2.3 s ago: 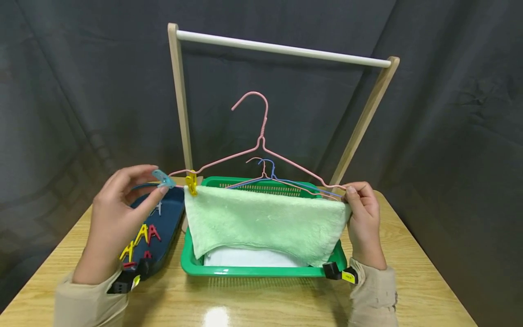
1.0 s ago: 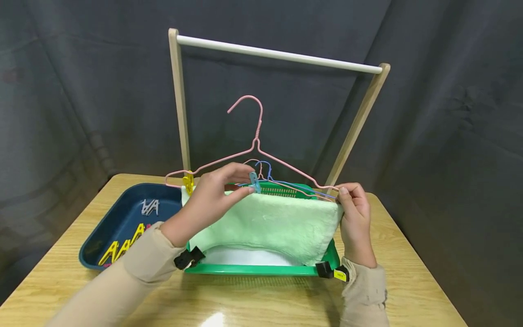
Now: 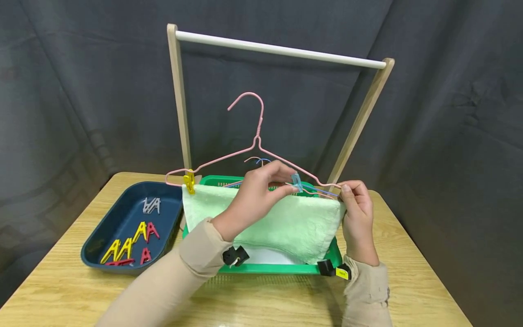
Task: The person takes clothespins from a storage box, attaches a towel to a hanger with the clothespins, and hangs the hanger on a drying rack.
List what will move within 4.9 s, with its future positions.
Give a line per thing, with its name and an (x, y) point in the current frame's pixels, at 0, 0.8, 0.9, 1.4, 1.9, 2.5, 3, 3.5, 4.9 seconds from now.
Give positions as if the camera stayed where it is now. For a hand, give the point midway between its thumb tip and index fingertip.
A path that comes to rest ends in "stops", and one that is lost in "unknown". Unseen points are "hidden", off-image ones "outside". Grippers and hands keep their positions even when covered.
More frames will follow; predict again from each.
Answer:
pink wire hanger: (257, 146) (257, 146) (256, 147) (256, 146) (254, 148) (250, 150) stops
light green towel: (266, 227) (263, 223) (263, 223) (258, 216) (258, 216) (260, 216) (259, 217) stops
blue clothespin: (297, 183) (318, 194) (321, 195) (334, 198) (337, 198) (332, 200) (331, 199) (327, 198) (327, 195)
left hand: (300, 185) (323, 194) (326, 195) (338, 198) (342, 199) (340, 196) (339, 195) (335, 195) (334, 192)

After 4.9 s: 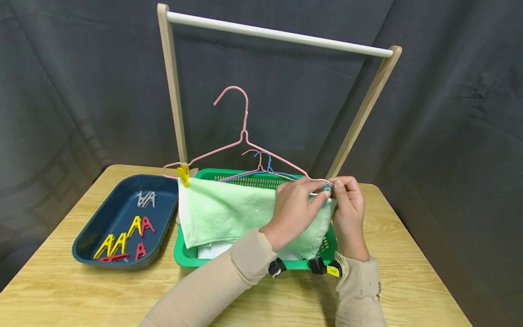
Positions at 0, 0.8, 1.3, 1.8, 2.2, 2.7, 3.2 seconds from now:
yellow clothespin: (184, 174) (186, 169) (184, 162) (185, 161) (184, 162) (183, 164) hidden

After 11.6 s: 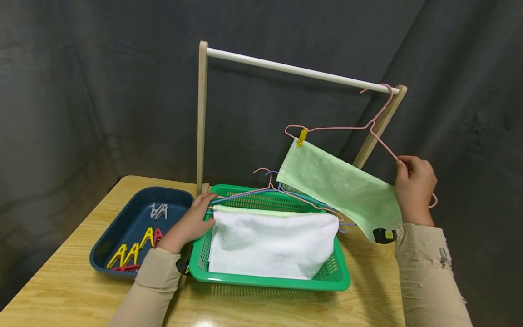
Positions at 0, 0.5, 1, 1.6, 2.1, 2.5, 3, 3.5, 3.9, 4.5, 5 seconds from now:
right hand: (407, 158) (408, 160) (404, 167) (385, 192) (357, 212) (346, 224) (340, 232) (334, 236) (328, 233) stops

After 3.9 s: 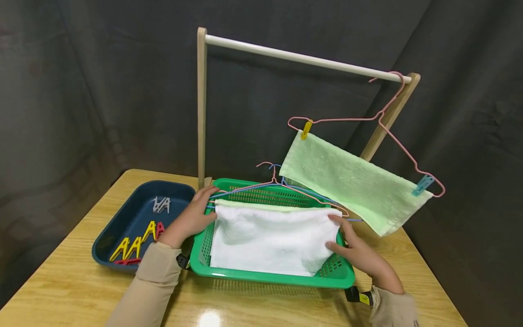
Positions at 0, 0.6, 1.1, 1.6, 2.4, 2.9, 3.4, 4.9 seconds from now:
left hand: (218, 201) (218, 201) (212, 199) (188, 198) (163, 210) (164, 216) (168, 211) (173, 226)

